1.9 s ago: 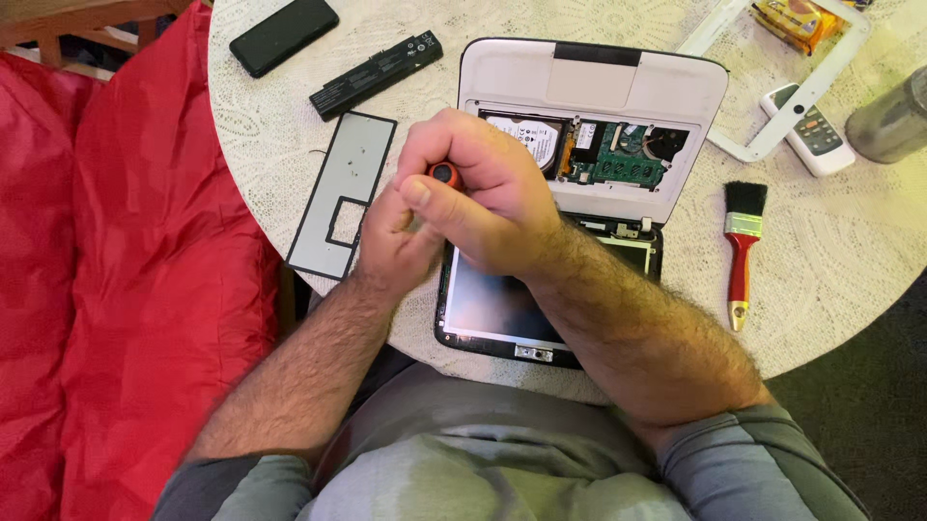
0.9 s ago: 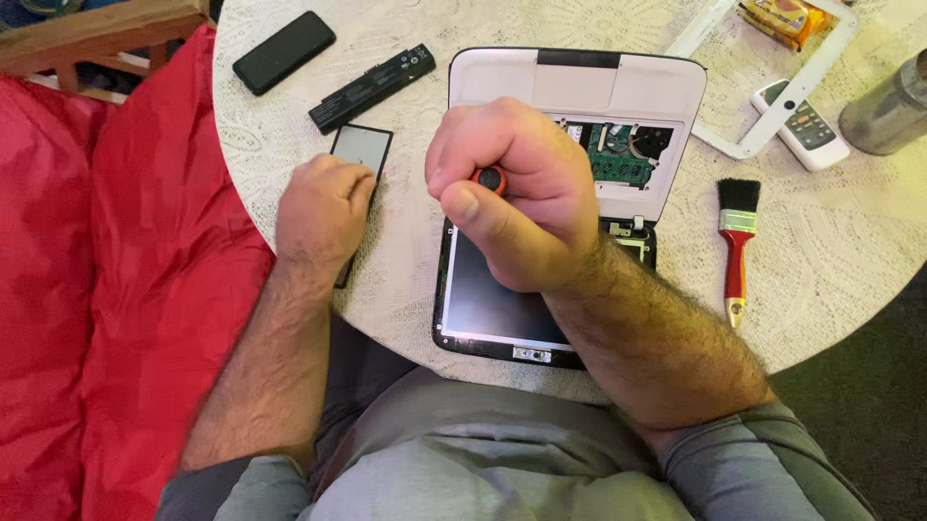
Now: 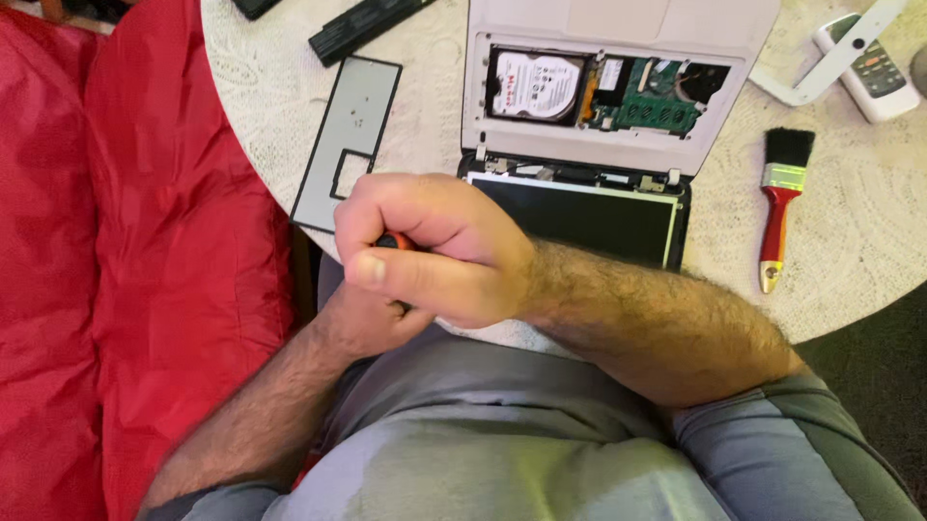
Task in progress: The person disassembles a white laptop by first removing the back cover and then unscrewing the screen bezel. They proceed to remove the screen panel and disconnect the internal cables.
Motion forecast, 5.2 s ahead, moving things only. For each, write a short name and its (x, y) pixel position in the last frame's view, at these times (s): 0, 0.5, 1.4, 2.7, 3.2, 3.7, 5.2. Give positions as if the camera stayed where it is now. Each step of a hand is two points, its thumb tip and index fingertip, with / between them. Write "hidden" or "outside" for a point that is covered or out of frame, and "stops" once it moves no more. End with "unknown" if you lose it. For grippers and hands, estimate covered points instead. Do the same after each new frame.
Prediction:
red-handled screwdriver: (391, 242) (379, 253) (380, 255) hidden hidden (401, 265) (404, 264)
left hand: (438, 294)/(432, 244) (438, 289)/(435, 246) (440, 295)/(437, 255) (433, 250)/(429, 289) (436, 249)/(431, 280) (406, 247)/(402, 265) (440, 236)/(434, 232)
right hand: (357, 259)/(369, 275) (349, 266)/(357, 279) (351, 270)/(358, 281) (372, 267)/(387, 309) (360, 281)/(384, 305) (356, 297)/(382, 302) (359, 289)/(380, 299)

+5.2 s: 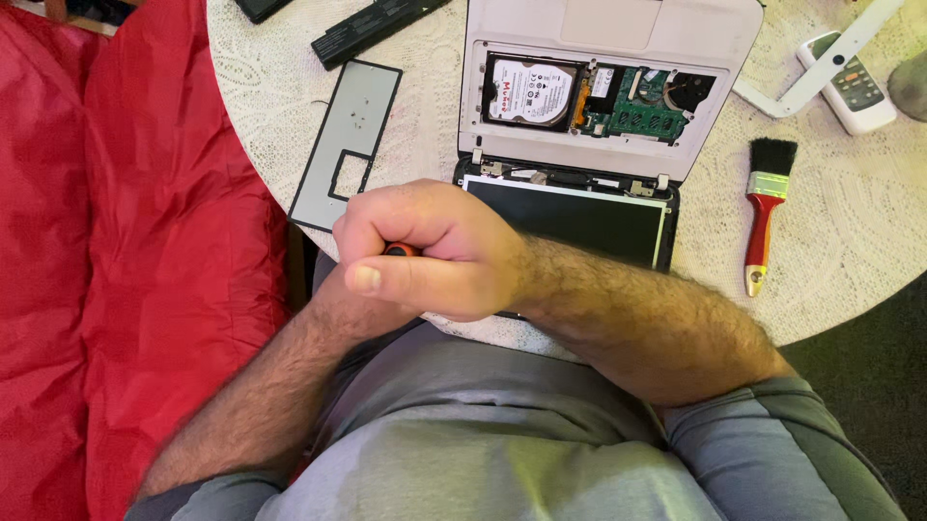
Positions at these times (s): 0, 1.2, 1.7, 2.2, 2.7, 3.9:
red-handled screwdriver: (398, 252) hidden (830, 136) (846, 238) (805, 225) (816, 202)
left hand: (435, 238)/(428, 234) (359, 118)/(354, 98) (517, 296)/(523, 282) (645, 222)/(639, 194) (659, 239)/(703, 190) (696, 214)/(743, 199)
right hand: (354, 273)/(375, 286) (574, 145)/(548, 169) outside/(880, 121) outside/(914, 226) outside/(893, 213) outside/(856, 171)

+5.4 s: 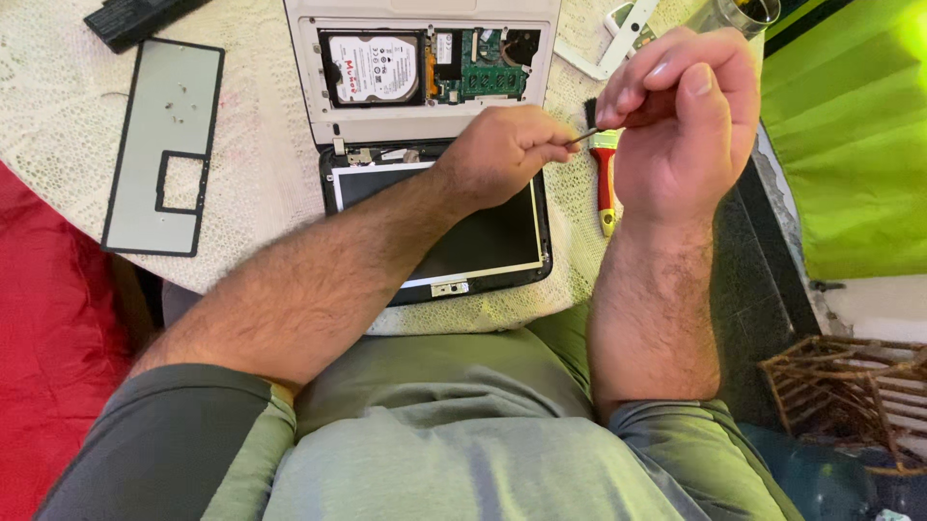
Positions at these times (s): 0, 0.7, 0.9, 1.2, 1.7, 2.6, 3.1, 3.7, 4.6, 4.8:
red-handled screwdriver: (630, 119) (634, 114) (612, 126) (623, 129) (679, 161) (627, 294) (645, 296) (643, 290) (591, 366) (591, 383)
left hand: (569, 154)/(574, 150) (563, 150)/(589, 134) (575, 163)/(559, 153) (547, 130)/(557, 131) (544, 173)/(530, 171) (307, 200)/(317, 190) (172, 119)/(175, 109) (402, 264)/(409, 200) (442, 287)/(445, 228) (443, 290)/(446, 228)
right hand: (690, 68)/(661, 81) (684, 76)/(655, 83) (680, 87)/(649, 90) (703, 93)/(670, 100) (835, 150)/(775, 142) (651, 289)/(629, 275) (669, 282)/(643, 273) (669, 287)/(643, 274) (646, 433)/(607, 399) (658, 464)/(609, 419)

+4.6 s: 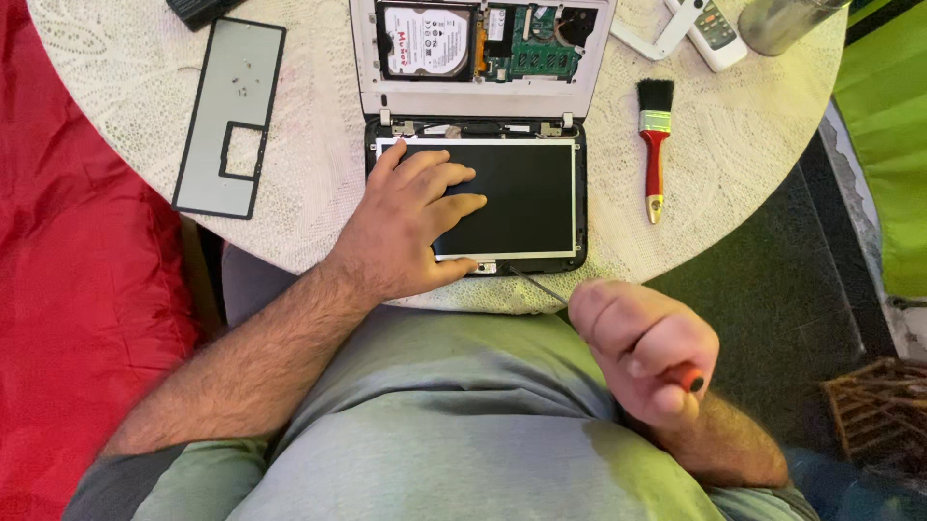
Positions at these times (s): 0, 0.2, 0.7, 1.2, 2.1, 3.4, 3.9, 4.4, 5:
red-handled screwdriver: (616, 333) (611, 348) (550, 364) (555, 363) (638, 307) (589, 343) stops
laptop screen panel: (490, 198) (490, 198) (490, 198) (490, 198) (490, 198) (471, 192) (483, 146) (483, 188) (481, 221)
grey display cable: hidden hidden hidden hidden hidden hidden (483, 179) (495, 193) (504, 209)
left hand: (474, 263)/(480, 203) (475, 266)/(481, 203) (476, 266)/(480, 208) (476, 269)/(479, 198) (472, 257)/(461, 219) (470, 297)/(462, 303) (468, 213)/(429, 143) (447, 168)/(455, 166) (460, 168)/(464, 174)
right hand: (673, 409)/(633, 376) (682, 437)/(634, 395) (600, 472)/(586, 429) (597, 489)/(584, 442) (616, 345)/(625, 311) (547, 216)/(545, 193) (559, 155)/(567, 151) (564, 193)/(571, 194) (553, 225)/(568, 222)

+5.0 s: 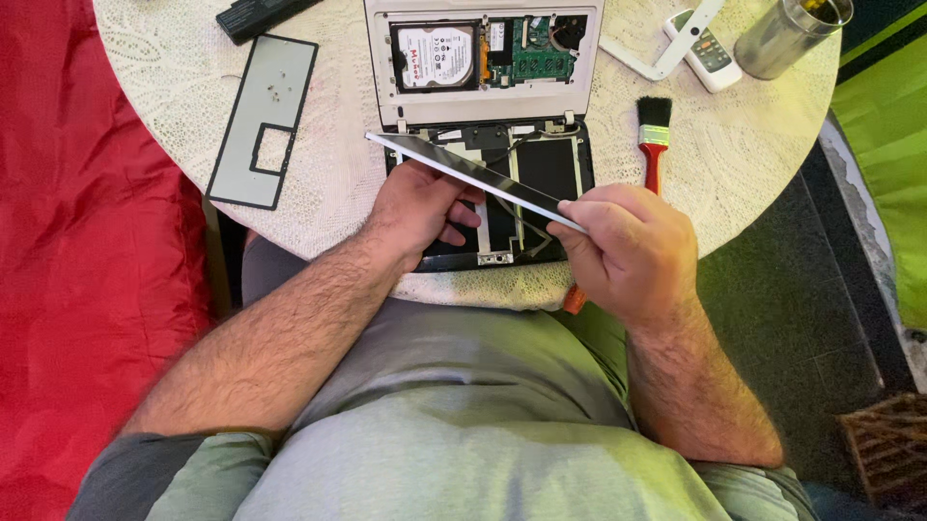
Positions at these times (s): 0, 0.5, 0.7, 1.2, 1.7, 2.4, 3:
laptop screen panel: (481, 175) (472, 176) (479, 179) (505, 167) (526, 150) (827, 144) (735, 24)
grey display cable: (510, 210) (506, 210) (505, 211) (501, 212) (503, 204) (491, 197) (491, 197)
left hand: (471, 170)/(474, 177) (464, 168)/(469, 165) (466, 169)/(471, 166) (463, 177)/(466, 185) (469, 173)/(471, 181) (462, 213)/(447, 181) (476, 253)/(476, 255)
right hand: (552, 214)/(566, 214) (548, 217)/(558, 213) (551, 224)/(558, 223) (583, 202)/(593, 226) (610, 196)/(614, 218) (880, 224)/(850, 151) (741, 78)/(761, 61)

